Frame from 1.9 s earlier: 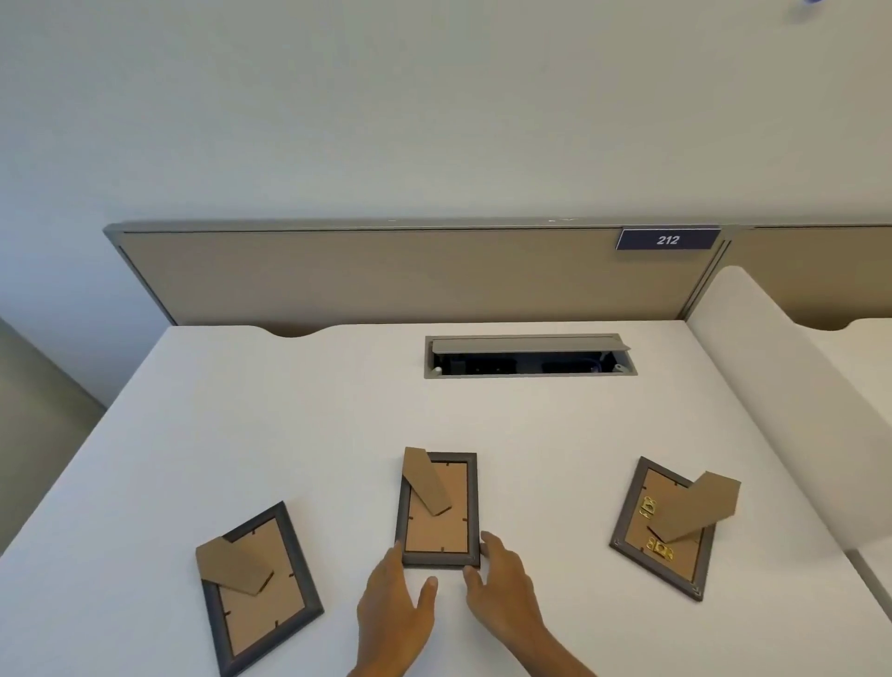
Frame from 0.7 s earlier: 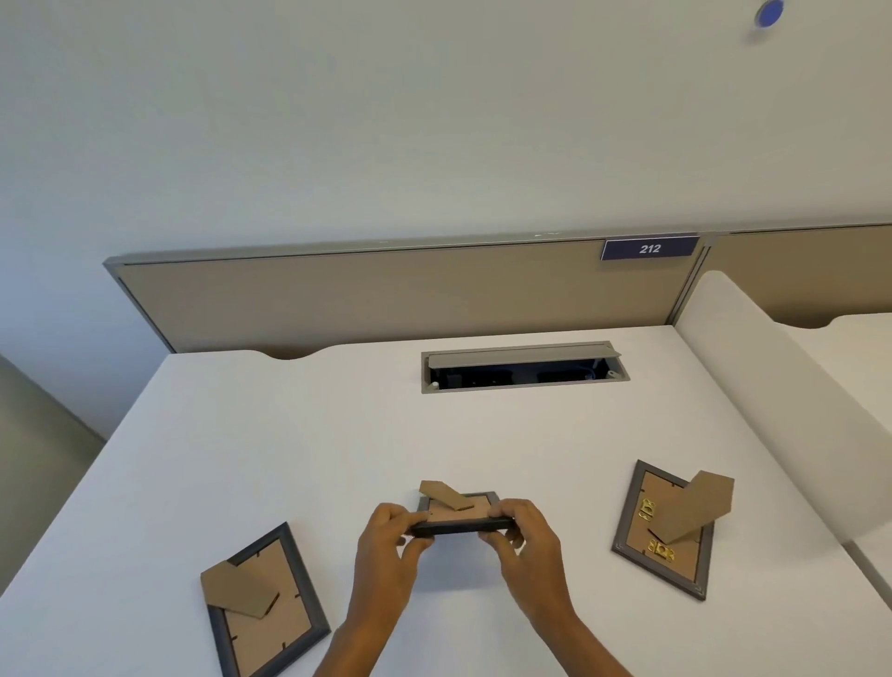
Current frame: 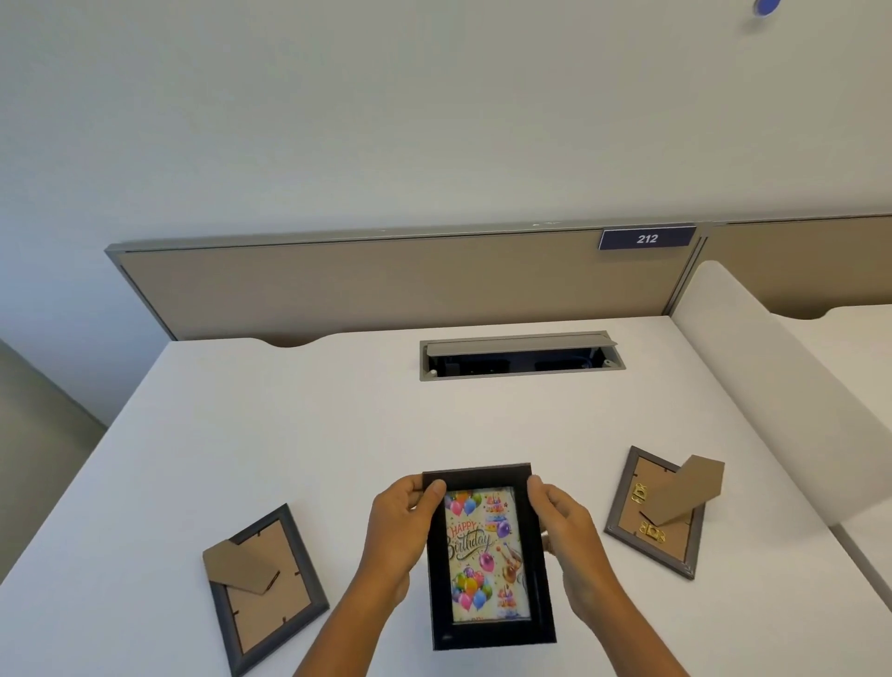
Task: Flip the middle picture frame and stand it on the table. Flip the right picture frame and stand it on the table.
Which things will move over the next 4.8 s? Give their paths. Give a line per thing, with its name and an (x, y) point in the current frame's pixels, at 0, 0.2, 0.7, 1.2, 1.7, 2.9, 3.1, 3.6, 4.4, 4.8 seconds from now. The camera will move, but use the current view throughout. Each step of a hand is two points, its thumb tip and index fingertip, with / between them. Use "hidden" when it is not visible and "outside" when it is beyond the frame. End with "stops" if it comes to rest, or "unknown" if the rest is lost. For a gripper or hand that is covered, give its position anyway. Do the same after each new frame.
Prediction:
black picture frame with birthday print: (486, 556) (497, 553) (519, 559) (538, 532) (532, 519) (536, 524) (549, 517) stops
black picture frame with flower print: (659, 511) (659, 511) (659, 511) (659, 511) (659, 511) (659, 511) (659, 511) (659, 511) (669, 506) (688, 499)
left hand: (437, 484)/(440, 482) (442, 479)/(445, 481) (471, 483)/(473, 479) (498, 479)/(507, 469) (494, 473)/(502, 462) (520, 489)/(495, 456) (583, 515)/(568, 457) (660, 548)/(623, 500) (644, 551)/(639, 504) (675, 514)/(669, 486)
right hand: (532, 481)/(512, 501) (541, 496)/(510, 515) (578, 505)/(529, 517) (605, 489)/(548, 497) (590, 483)/(541, 486) (603, 511)/(563, 519) (620, 515)/(612, 509) (674, 555)/(686, 535) (682, 544)/(695, 520) (705, 549)/(720, 515)

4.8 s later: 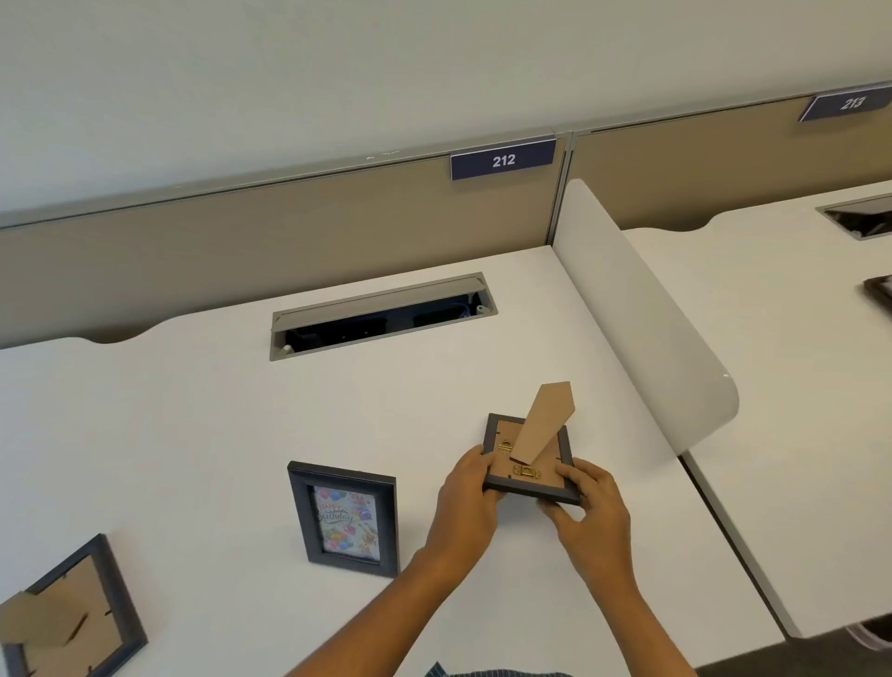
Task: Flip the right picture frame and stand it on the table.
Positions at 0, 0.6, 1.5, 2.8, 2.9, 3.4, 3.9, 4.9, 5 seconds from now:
black picture frame with flower print: (530, 458) (559, 482) (572, 490) (539, 465) (537, 465) (536, 463) (545, 455) stops
left hand: (503, 482)/(503, 451) (525, 423)/(523, 419) (530, 421)/(538, 409) (521, 422)/(519, 394) (519, 421)/(518, 394) (523, 412)/(516, 386) (536, 430)/(489, 389) (339, 472)/(285, 392) (263, 488)/(210, 414)
right hand: (541, 509)/(558, 470) (604, 440)/(606, 433) (613, 462)/(606, 437) (605, 432)/(553, 439) (604, 431)/(552, 439) (600, 424)/(552, 444) (596, 429)/(585, 438) (377, 460)/(419, 389) (317, 473)/(355, 398)

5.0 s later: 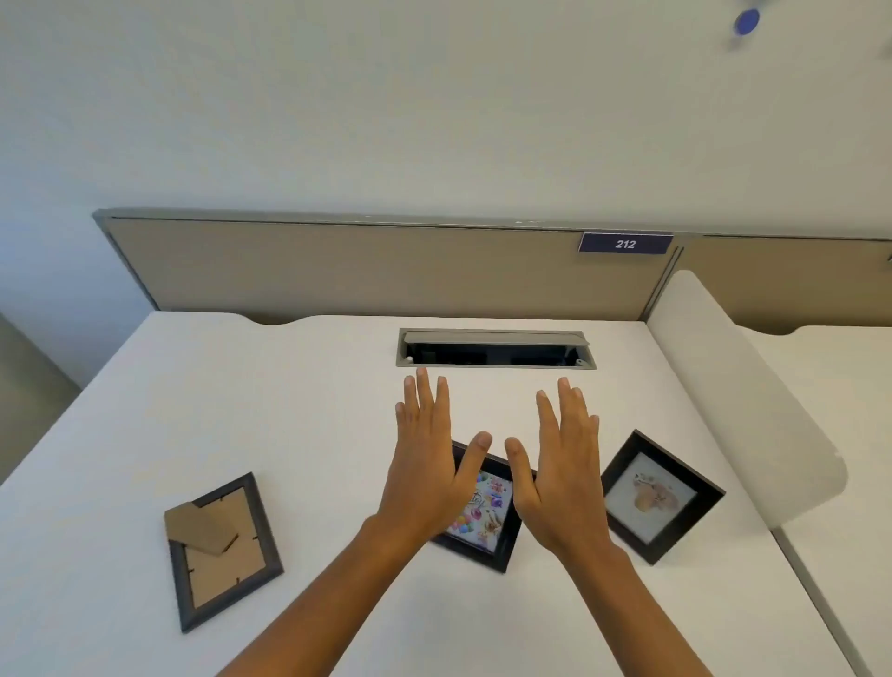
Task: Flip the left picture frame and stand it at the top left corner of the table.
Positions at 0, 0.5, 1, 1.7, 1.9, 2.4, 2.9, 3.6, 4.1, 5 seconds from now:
brown picture frame with donut print: (223, 550) (223, 550) (223, 550) (227, 542) (219, 537) (199, 539) (237, 567) (271, 522) (313, 498) (333, 490)
left hand: (486, 434)/(441, 376) (265, 521)/(215, 483) (192, 604)/(152, 602) (198, 623)/(176, 588) (191, 607)/(166, 573) (141, 524)/(128, 516) (171, 483)/(192, 501) (212, 445)/(234, 459) (276, 431)/(293, 437) (307, 437)/(319, 432)
right hand: (514, 437)/(544, 390) (298, 518)/(318, 461) (240, 584)/(275, 532) (247, 602)/(270, 535) (258, 574)/(258, 530) (223, 491)/(226, 486) (264, 450)/(260, 460) (319, 450)/(281, 488) (381, 442)/(334, 475) (393, 457)/(359, 474)

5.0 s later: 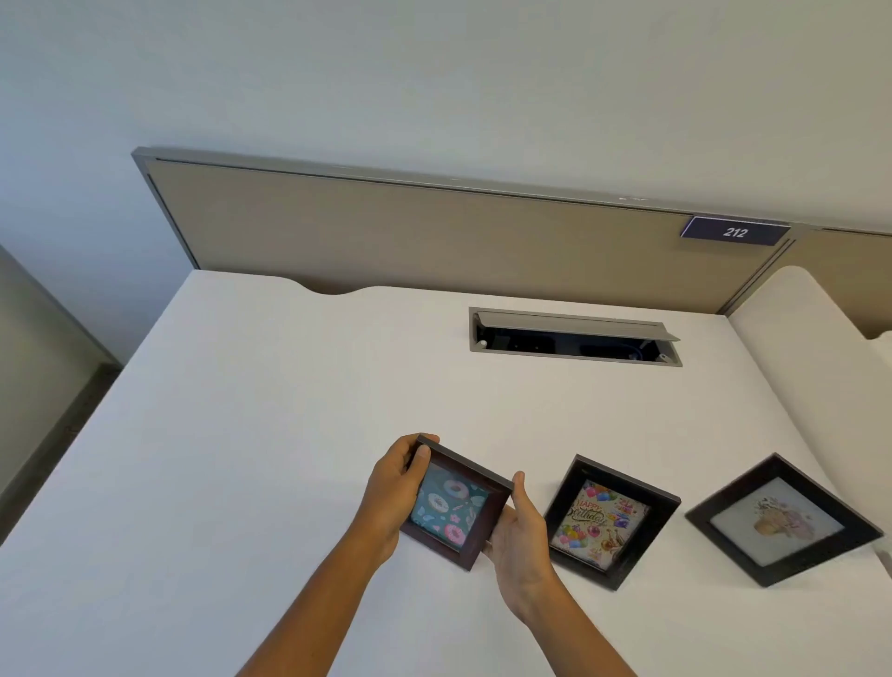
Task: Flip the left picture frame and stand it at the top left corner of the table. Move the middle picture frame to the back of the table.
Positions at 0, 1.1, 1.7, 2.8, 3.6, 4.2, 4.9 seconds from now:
brown picture frame with donut print: (449, 504) (447, 498) (348, 390) (203, 280) stops
left hand: (423, 445)/(437, 441) (407, 468)/(414, 459) (305, 380)/(312, 379) (162, 282)/(168, 281) (198, 323)/(158, 324) (263, 396)/(221, 376) (420, 491)/(367, 440)
right hand: (517, 472)/(467, 483) (510, 472)/(467, 478) (401, 346)/(367, 370) (227, 233)/(207, 266) (272, 309)/(291, 302) (316, 388)/(336, 346) (444, 492)/(464, 433)

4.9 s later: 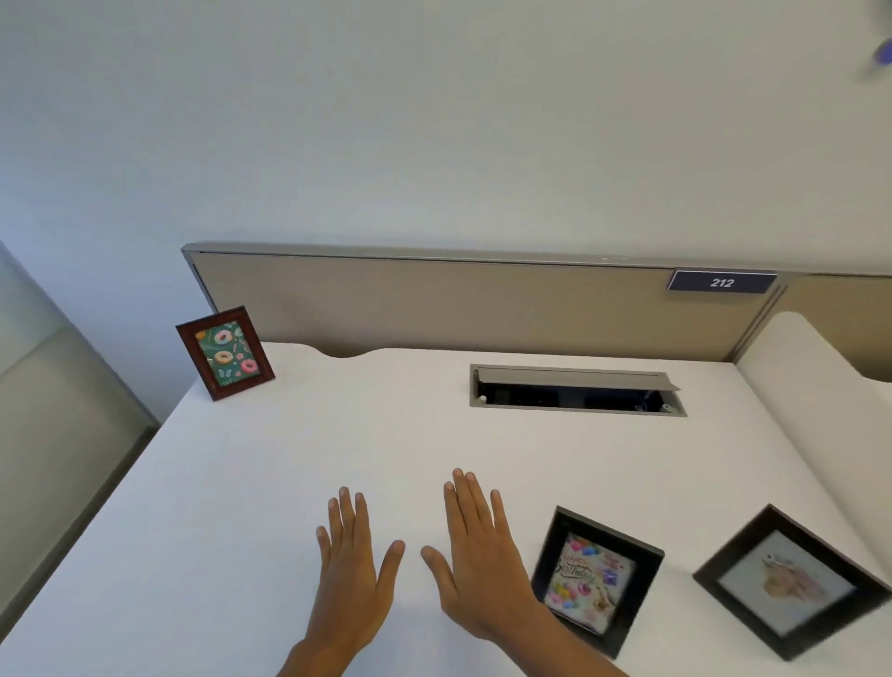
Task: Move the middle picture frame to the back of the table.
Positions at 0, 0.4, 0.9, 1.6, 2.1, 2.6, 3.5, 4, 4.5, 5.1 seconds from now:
black picture frame with birthday print: (591, 582) (591, 582) (591, 582) (590, 584) (585, 582) (528, 529) (442, 362) stops
left hand: (397, 541)/(355, 493) (504, 538)/(465, 480) (552, 538)/(530, 505) (547, 541)/(553, 533) (537, 541)/(544, 535) (483, 505)/(490, 500) (412, 346)/(409, 346) (410, 343)/(407, 345) (413, 344)/(412, 347) (423, 359)/(401, 344)
right hand: (423, 544)/(447, 486) (529, 524)/(553, 469) (637, 541)/(650, 513) (660, 547)/(608, 558) (655, 539)/(603, 547) (585, 480)/(544, 497) (472, 323)/(454, 342) (467, 320)/(451, 337) (469, 322)/(452, 345) (476, 353)/(487, 346)

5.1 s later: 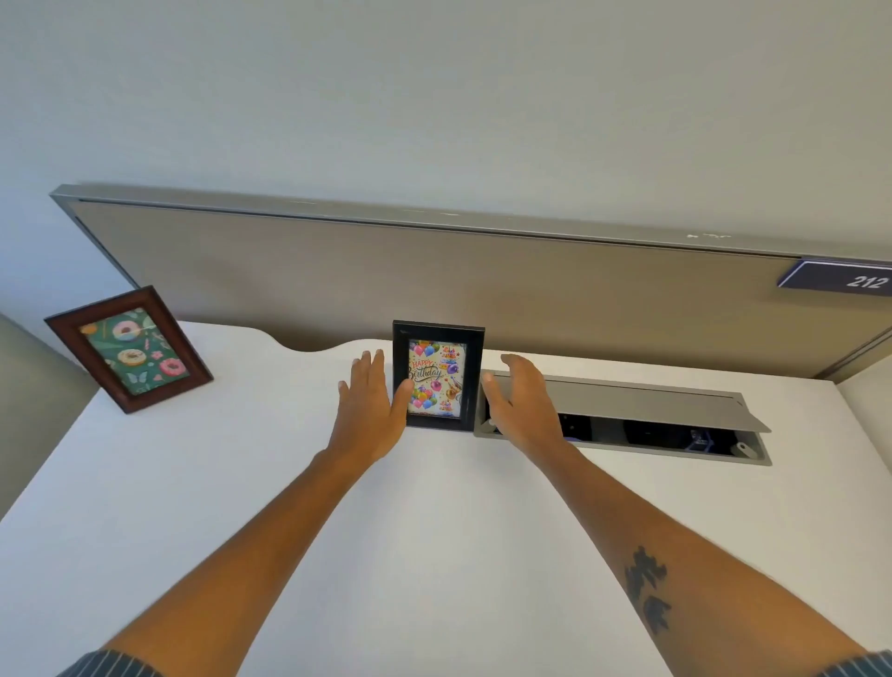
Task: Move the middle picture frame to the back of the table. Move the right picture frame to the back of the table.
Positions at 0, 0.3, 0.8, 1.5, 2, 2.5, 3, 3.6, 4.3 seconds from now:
black picture frame with flower print: outside outside outside outside outside outside outside outside (868, 466)
left hand: (408, 383)/(379, 353) (434, 454)/(394, 402) (518, 623)/(466, 532) outside outside outside outside outside/(889, 661) (849, 424)/(845, 444)
right hand: (486, 375)/(502, 359) (506, 448)/(535, 400) (596, 623)/(634, 554) outside outside outside outside outside outside

